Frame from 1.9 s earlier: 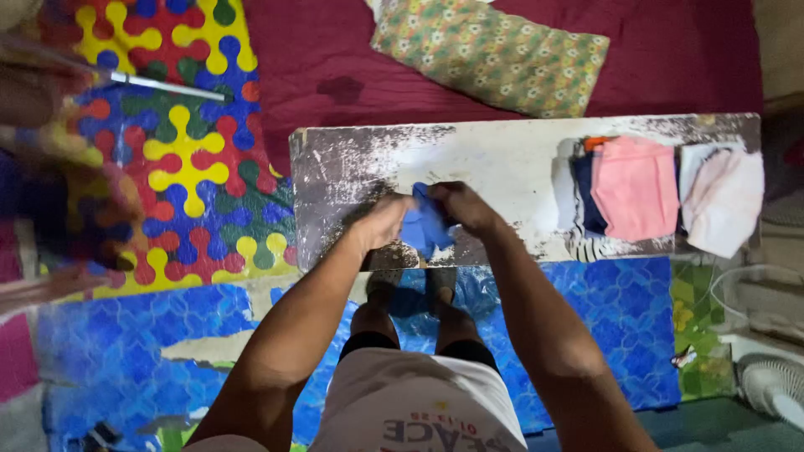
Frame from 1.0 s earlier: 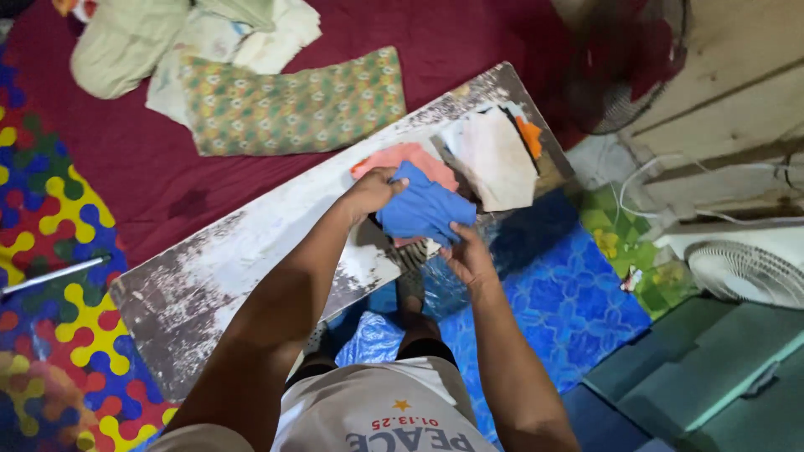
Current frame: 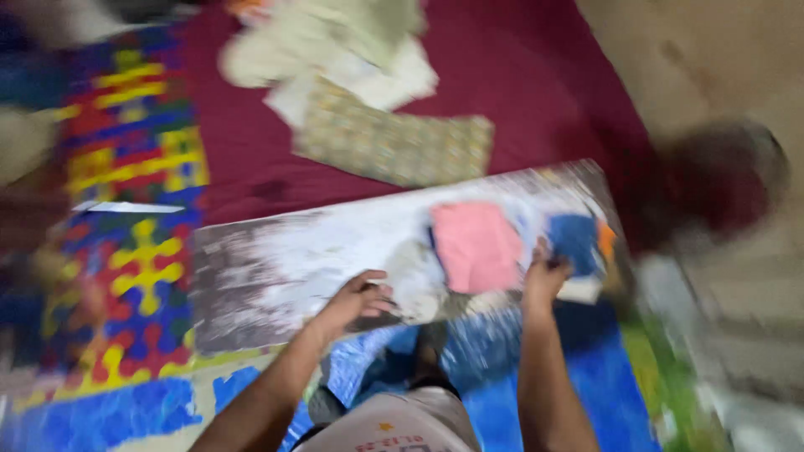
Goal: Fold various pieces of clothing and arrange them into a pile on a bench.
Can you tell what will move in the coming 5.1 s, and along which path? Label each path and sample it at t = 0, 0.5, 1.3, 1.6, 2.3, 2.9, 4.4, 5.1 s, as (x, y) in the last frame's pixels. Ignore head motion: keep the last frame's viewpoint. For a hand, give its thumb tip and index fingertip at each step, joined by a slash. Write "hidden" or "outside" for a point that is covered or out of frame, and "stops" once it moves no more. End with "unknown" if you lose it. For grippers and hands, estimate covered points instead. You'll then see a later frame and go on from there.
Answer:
left hand: (383, 289)/(387, 278) (168, 388)/(166, 371) outside outside outside outside outside outside
right hand: (540, 242)/(553, 251) (121, 395)/(117, 387) outside outside outside outside outside outside

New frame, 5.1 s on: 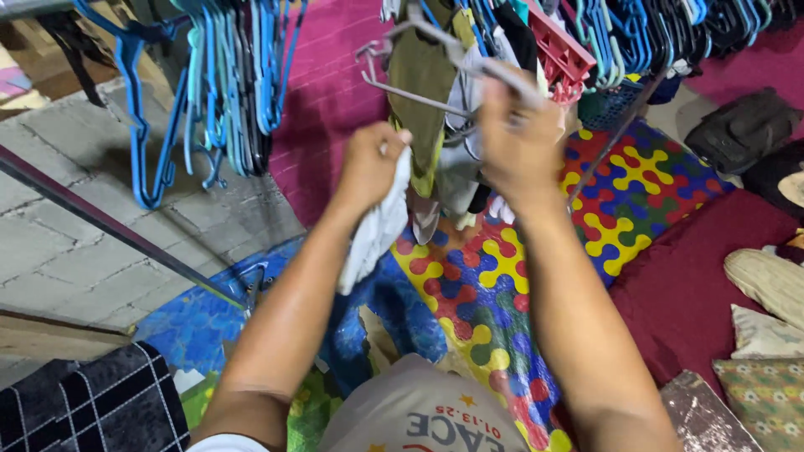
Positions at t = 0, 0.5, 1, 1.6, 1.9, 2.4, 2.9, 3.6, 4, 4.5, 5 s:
light grey shorts: (381, 220) (422, 218) (474, 225) (696, 414) outside outside (750, 439) (656, 402) (687, 408) (684, 422) outside
white plastic hanger: (440, 69) (361, 25) hidden hidden hidden hidden hidden hidden hidden hidden hidden
left hand: (405, 135)/(402, 136) (429, 157)/(426, 151) (523, 195)/(514, 173) (622, 331)/(690, 381) (696, 398)/(725, 447) (748, 425)/(726, 436) (691, 422)/(707, 422) (583, 376)/(575, 369) (635, 419)/(632, 398) (640, 443)/(624, 419) outside
right hand: (484, 80)/(480, 64) (360, 85)/(368, 21) (485, 285)/(483, 241) (731, 434)/(743, 429) outside outside/(783, 443) outside (609, 413)/(607, 405) (654, 446)/(621, 425) (634, 440)/(624, 436) outside

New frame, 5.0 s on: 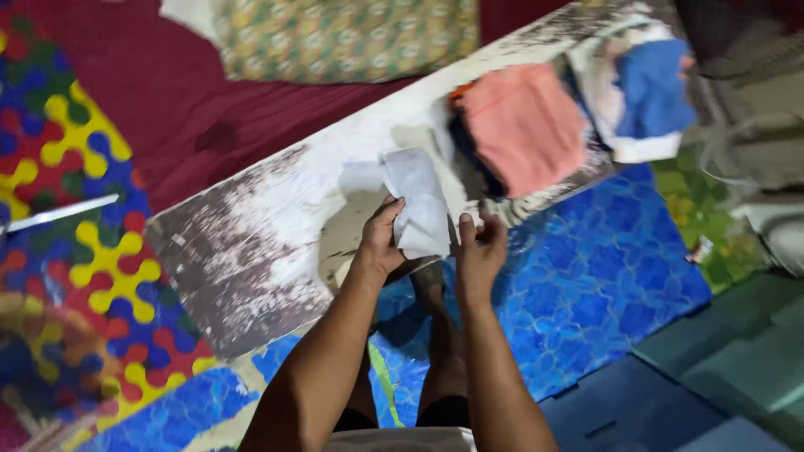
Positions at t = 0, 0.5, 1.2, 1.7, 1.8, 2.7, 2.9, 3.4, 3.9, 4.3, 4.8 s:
light grey shorts: (417, 201) (637, 182) (666, 104) (664, 185) stops
left hand: (404, 200)/(412, 189) (529, 197)/(539, 177) (546, 210)/(547, 201) (388, 301)/(391, 281) (332, 355)/(330, 332) outside outside outside outside outside outside
right hand: (465, 214)/(474, 208) (593, 201)/(588, 197) (627, 141)/(644, 136) (401, 317)/(395, 310) (345, 360)/(334, 352) outside outside outside outside outside outside

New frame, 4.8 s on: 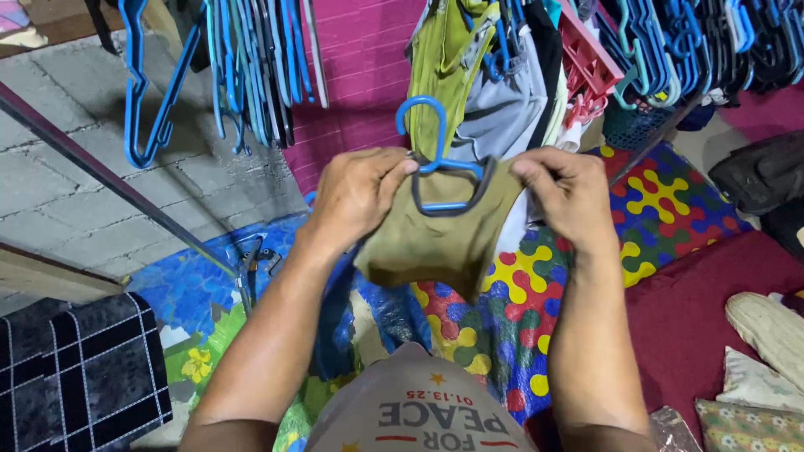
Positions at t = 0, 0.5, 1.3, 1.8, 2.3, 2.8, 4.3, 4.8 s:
olive shirt with white sleeves: (440, 232) (398, 217) (384, 232) (412, 257) (452, 269) (579, 386) (670, 435) (657, 425)
small blue plastic hanger: (440, 169) (441, 154) (429, 13) (364, 18) hidden hidden hidden hidden
left hand: (418, 166)/(414, 159) (388, 150)/(384, 144) (407, 166)/(400, 183) (424, 187)/(419, 194) (513, 264)/(511, 258) (603, 373)/(615, 373) (584, 416)/(577, 406) (581, 411)/(587, 402)
right hand: (516, 172)/(513, 168) (484, 213)/(483, 182) (461, 21)/outside (366, 35)/outside (485, 335)/(511, 315) (565, 407)/(603, 390) (696, 441)/(710, 441) outside

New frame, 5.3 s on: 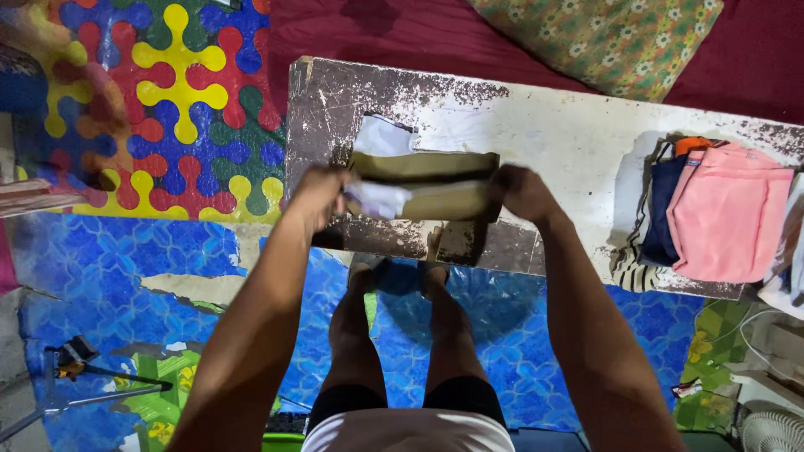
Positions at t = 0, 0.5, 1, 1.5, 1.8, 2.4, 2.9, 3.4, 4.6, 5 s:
olive shirt with white sleeves: (421, 186) (416, 171) (427, 175) (399, 173) (418, 189) (803, 392) outside outside hidden hidden
left hand: (351, 173)/(357, 180) (374, 181)/(331, 163) (382, 192)/(367, 176) (373, 183)/(372, 186) (409, 203)/(408, 194) (692, 358)/(686, 328) (727, 387)/(715, 369) (645, 404)/(643, 376) outside unknown
right hand: (493, 189)/(496, 185) (469, 188)/(496, 175) (476, 187)/(479, 175) (406, 201)/(410, 188) (456, 212)/(436, 227) (735, 366)/(733, 354) outside (656, 373)/(689, 360) outside outside

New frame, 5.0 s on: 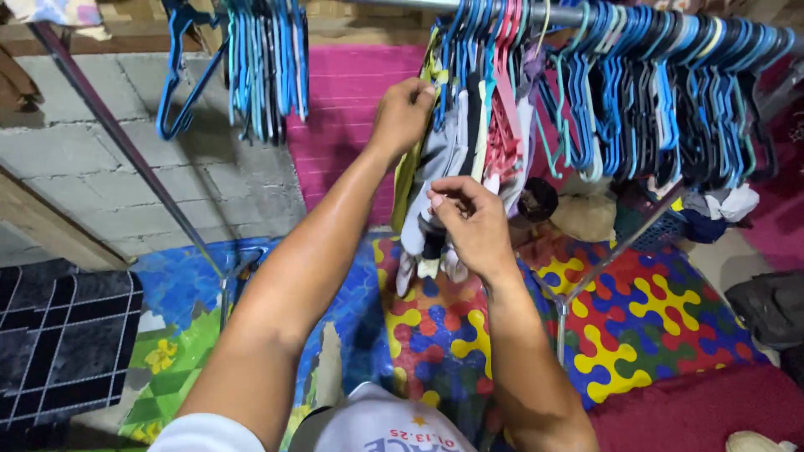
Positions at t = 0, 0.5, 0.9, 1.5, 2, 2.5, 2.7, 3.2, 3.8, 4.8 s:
yellow-green top: (415, 144) (407, 171) (414, 202) (439, 229) (441, 238) (476, 260) (484, 267) (478, 263) (430, 265) (422, 255)
small blue plastic hanger: (442, 50) (439, 69) (442, 110) (477, 163) (484, 190) (533, 206) (542, 209) (517, 138) (461, 144) (413, 91)
left hand: (431, 88)/(432, 88) (440, 85)/(428, 105) (452, 109)/(444, 125) (412, 168)/(407, 134) (402, 154)/(402, 151) (408, 184)/(421, 172) (409, 201)/(427, 190) (462, 193)/(477, 195) (445, 184)/(437, 200) (405, 98)/(413, 114)
right hand: (435, 199)/(433, 187) (435, 196)/(435, 183) (442, 183)/(459, 157) (549, 201)/(544, 195) (561, 215)/(556, 209) (631, 240)/(627, 235) (645, 247)/(638, 243) (535, 229)/(530, 202) (490, 214)/(470, 217) (469, 246)/(469, 237)

